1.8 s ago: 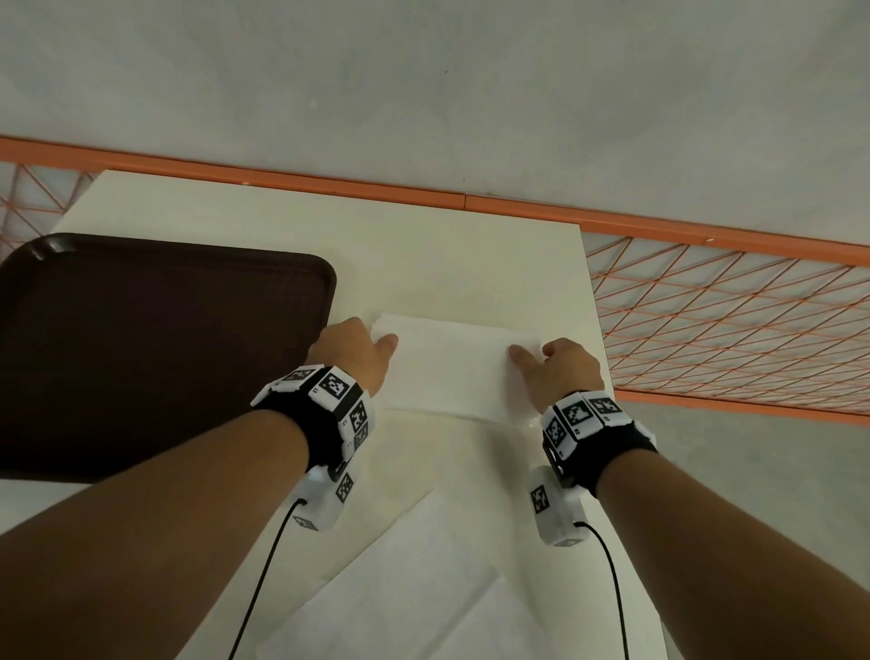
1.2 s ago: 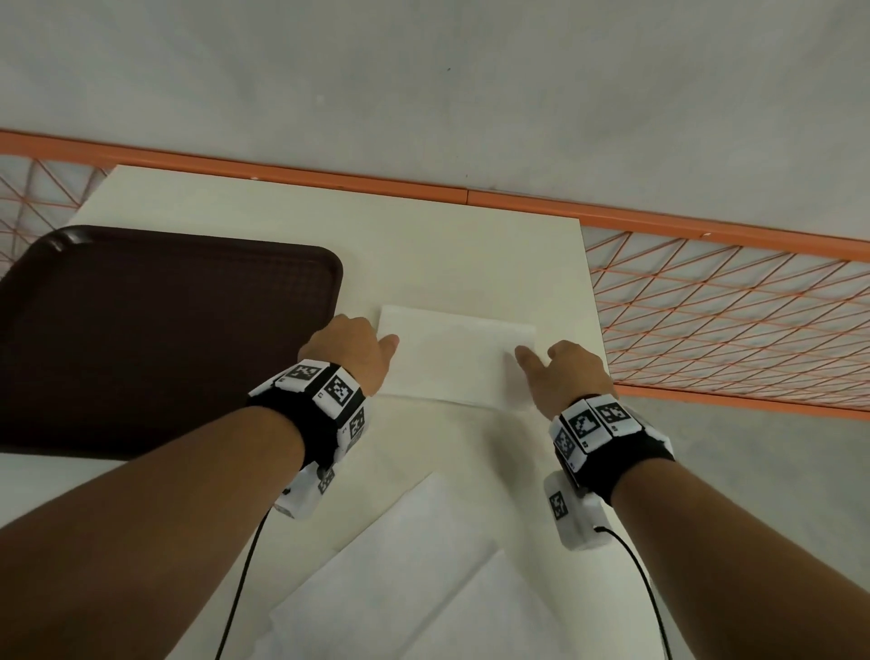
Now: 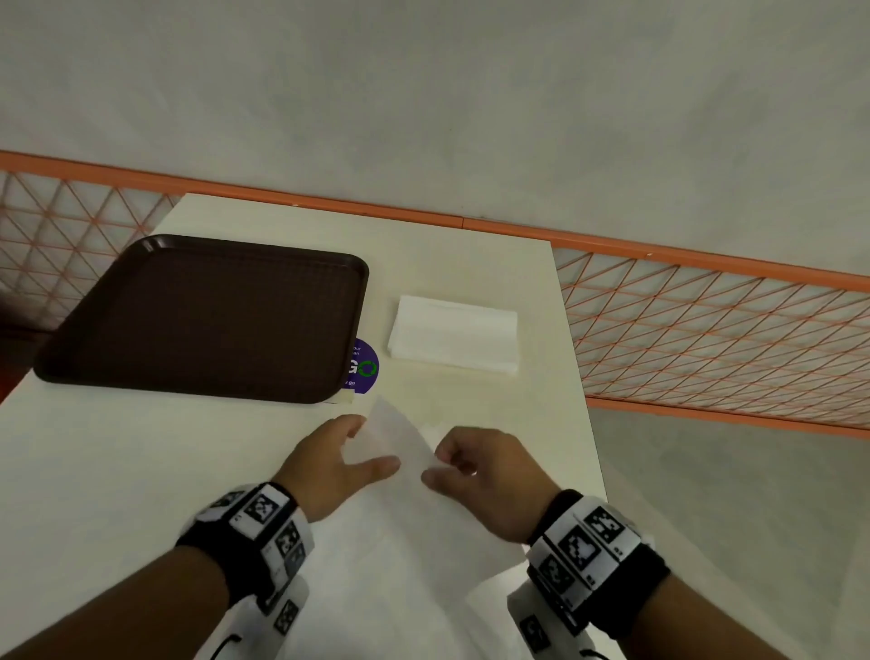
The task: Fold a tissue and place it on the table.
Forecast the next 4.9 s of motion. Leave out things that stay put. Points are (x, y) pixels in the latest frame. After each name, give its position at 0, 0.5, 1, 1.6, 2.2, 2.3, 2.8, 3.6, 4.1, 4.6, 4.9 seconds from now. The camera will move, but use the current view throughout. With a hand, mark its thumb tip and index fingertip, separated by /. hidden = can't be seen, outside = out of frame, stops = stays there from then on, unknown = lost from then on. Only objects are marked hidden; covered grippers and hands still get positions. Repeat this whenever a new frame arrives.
white paper tissue: (415, 517) (455, 465) (459, 452) (444, 433) (439, 432) (438, 434) (433, 432) (424, 498) (424, 500) (425, 506) (435, 505)
left hand: (403, 459)/(370, 424) (387, 441)/(394, 452) (392, 414)/(392, 387) (376, 402)/(380, 382) (378, 394)/(376, 390) (377, 393)/(376, 388) (427, 405)/(427, 405) (406, 459)/(402, 466) (395, 448)/(382, 450) (418, 498)/(404, 449) (392, 508)/(370, 484)
right hand: (423, 474)/(443, 477) (518, 451)/(520, 457) (521, 439)/(529, 407) (521, 417)/(521, 401) (507, 431)/(513, 417) (509, 428)/(514, 419) (445, 430)/(451, 370) (444, 475)/(448, 474) (455, 456)/(454, 450) (445, 520)/(456, 490) (483, 516)/(496, 492)

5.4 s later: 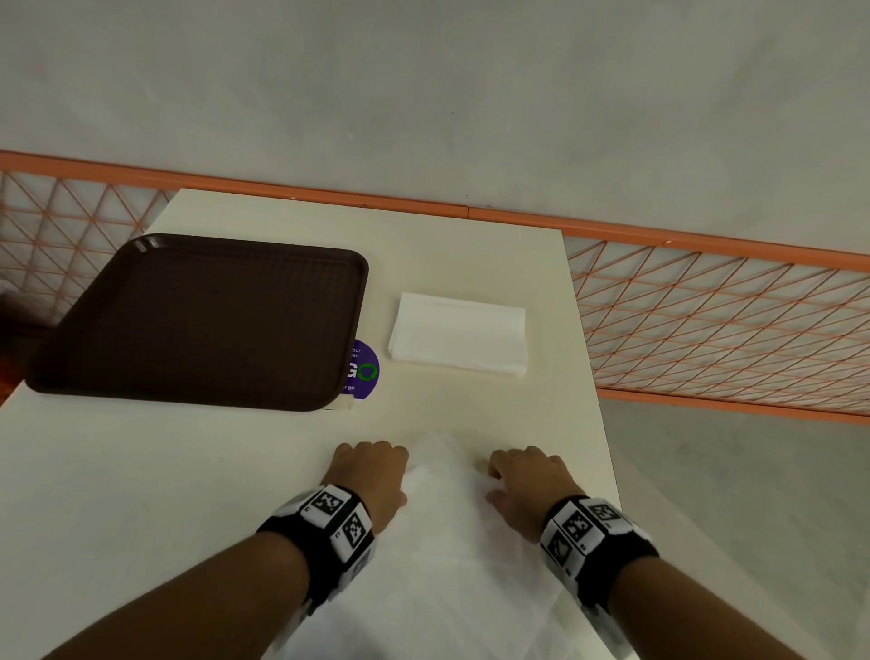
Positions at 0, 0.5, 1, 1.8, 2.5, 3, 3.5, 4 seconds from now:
white paper tissue: (446, 506) (442, 499) (445, 447) (464, 329) stops
white paper tissue: hidden hidden hidden (430, 500) (430, 500) (418, 542) (424, 546) (414, 518)
left hand: (404, 481)/(398, 458) (388, 466)/(402, 464) (394, 388)/(388, 416) (411, 302)/(391, 319) (418, 345)/(404, 349) (402, 525)/(384, 499) (415, 525)/(394, 514) (383, 436)/(386, 440)
right hand: (487, 482)/(490, 466) (504, 490)/(508, 489) (500, 428)/(492, 431) (517, 310)/(523, 318) (490, 372)/(500, 376) (433, 532)/(447, 480) (432, 535)/(450, 470) (487, 472)/(483, 468)

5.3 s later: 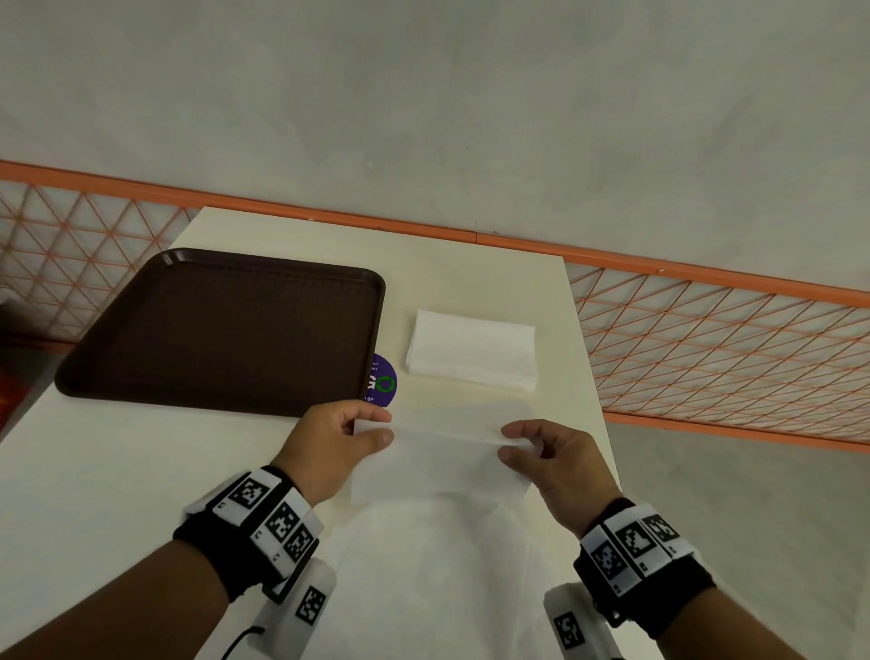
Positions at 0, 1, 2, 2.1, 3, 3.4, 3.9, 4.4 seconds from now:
white paper tissue: (442, 456) (457, 459) (460, 457) (462, 455) (474, 358) (475, 348) stops
left hand: (390, 432)/(392, 417) (414, 414)/(411, 418) (434, 440)/(422, 415) (431, 442)/(420, 417) (427, 324)/(412, 342) (430, 321)/(417, 331) (428, 312)/(412, 308) (433, 493)/(428, 474)
right hand: (499, 451)/(502, 435) (511, 429)/(513, 441) (492, 443)/(501, 420) (490, 443)/(500, 424) (526, 354)/(531, 364) (525, 337)/(532, 344) (528, 342)/(542, 348) (449, 519)/(460, 487)

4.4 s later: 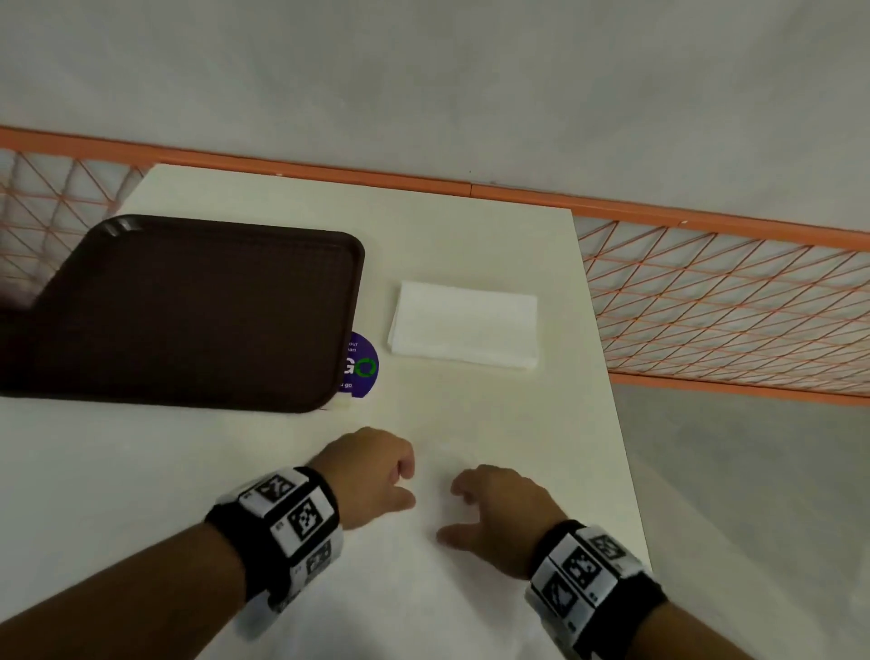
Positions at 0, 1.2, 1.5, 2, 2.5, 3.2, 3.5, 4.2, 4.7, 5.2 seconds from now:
white paper tissue: (415, 572) (474, 468) (477, 508) (447, 447) (454, 455) (456, 434) (453, 453) (443, 472) (448, 468) (451, 460)
left hand: (417, 498)/(411, 475) (374, 456)/(371, 465) (398, 393)/(394, 371) (387, 376)/(399, 394) (410, 421)/(392, 369) (394, 413)/(398, 403) (394, 406)/(396, 409) (445, 474)/(437, 427) (423, 475)/(405, 422) (424, 449)/(405, 447)
right hand: (434, 528)/(448, 487) (499, 463)/(493, 458) (464, 488)/(458, 476) (505, 438)/(489, 441) (521, 447)/(537, 410) (528, 451)/(523, 449) (534, 428)/(529, 439) (457, 481)/(454, 429) (484, 474)/(489, 427) (481, 463)/(496, 448)

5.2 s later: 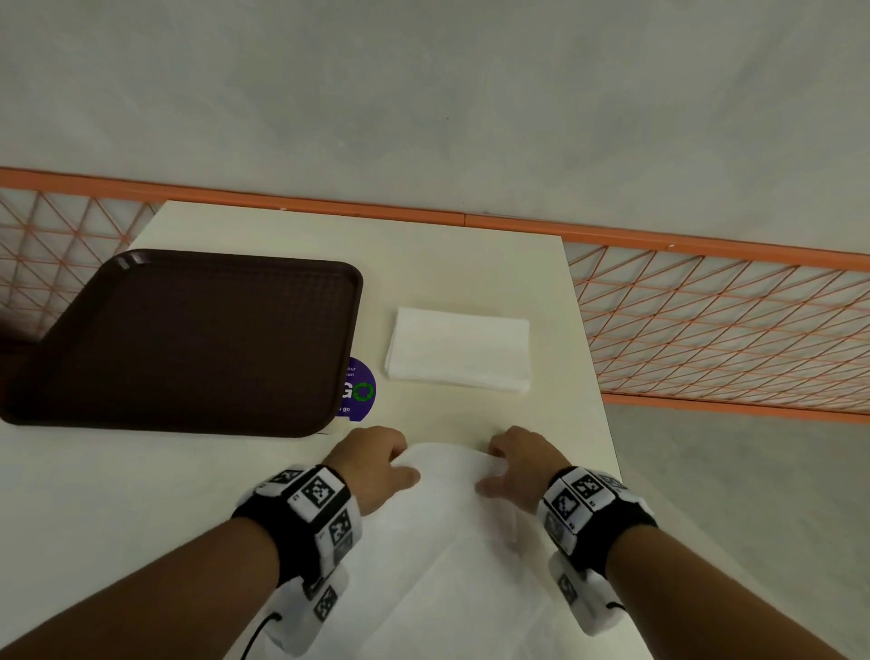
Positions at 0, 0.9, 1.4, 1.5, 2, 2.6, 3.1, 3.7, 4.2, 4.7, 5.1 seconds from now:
white paper tissue: (447, 483) (463, 350) stops
white paper tissue: hidden (398, 537) (398, 537) (398, 537) (398, 537) (411, 542) (415, 539) (457, 501) (450, 470) (437, 467) (435, 447)
left hand: (419, 471)/(400, 469) (412, 311)/(398, 328) (412, 310)/(402, 318) (409, 311)/(399, 317) (423, 352)/(409, 358) (402, 527)/(381, 484) (397, 528)/(377, 502) (380, 453)/(379, 479) (374, 438)/(372, 401) (381, 456)/(383, 426) (375, 427)/(373, 420)
right hand: (475, 484)/(490, 470) (515, 334)/(525, 344) (511, 334)/(529, 342) (510, 336)/(531, 341) (491, 398)/(504, 398) (452, 525)/(462, 495) (448, 518)/(450, 515) (522, 436)/(522, 443) (513, 443)/(531, 421) (506, 451)/(501, 423) (498, 443)/(499, 439)

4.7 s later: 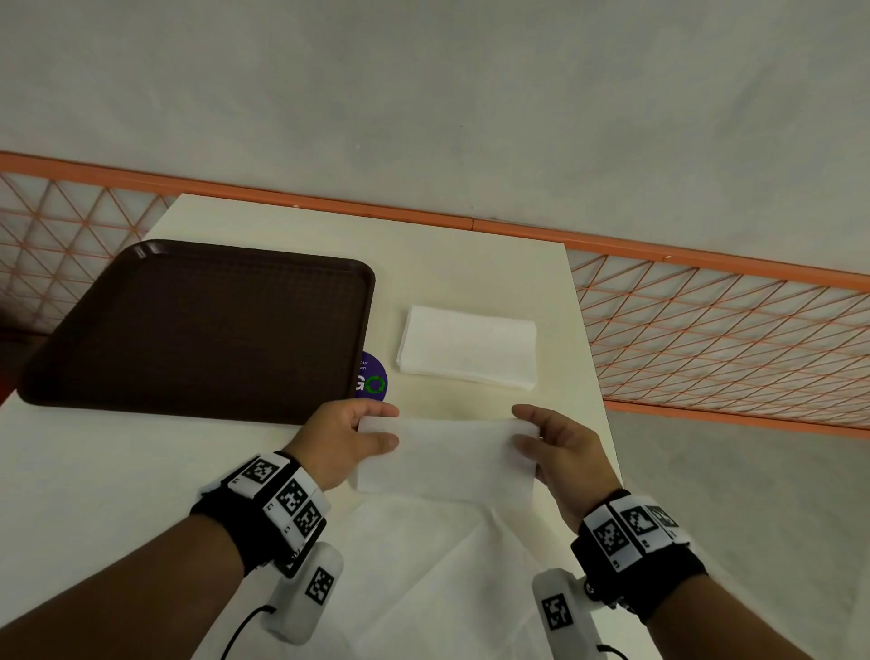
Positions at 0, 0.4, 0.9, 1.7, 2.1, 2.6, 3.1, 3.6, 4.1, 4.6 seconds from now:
white paper tissue: (446, 459) (445, 439) (438, 441) (445, 485) (443, 496) (446, 494) (454, 506) (463, 412) (478, 346) (471, 347)
left hand: (396, 444)/(399, 415) (392, 416)/(390, 409) (422, 412)/(425, 412) (433, 462)/(426, 425) (405, 502)/(382, 490) (414, 487)/(400, 448) (415, 491)/(412, 484) (415, 366)/(405, 386) (429, 308)/(419, 317) (441, 358)/(427, 348)
right hand: (516, 442)/(512, 415) (508, 434)/(511, 430) (481, 437)/(477, 435) (461, 471)/(471, 429) (478, 515)/(496, 460) (483, 493)/(494, 450) (491, 503)/(502, 493) (527, 395)/(530, 396) (532, 322)/(535, 324) (490, 439)/(507, 427)

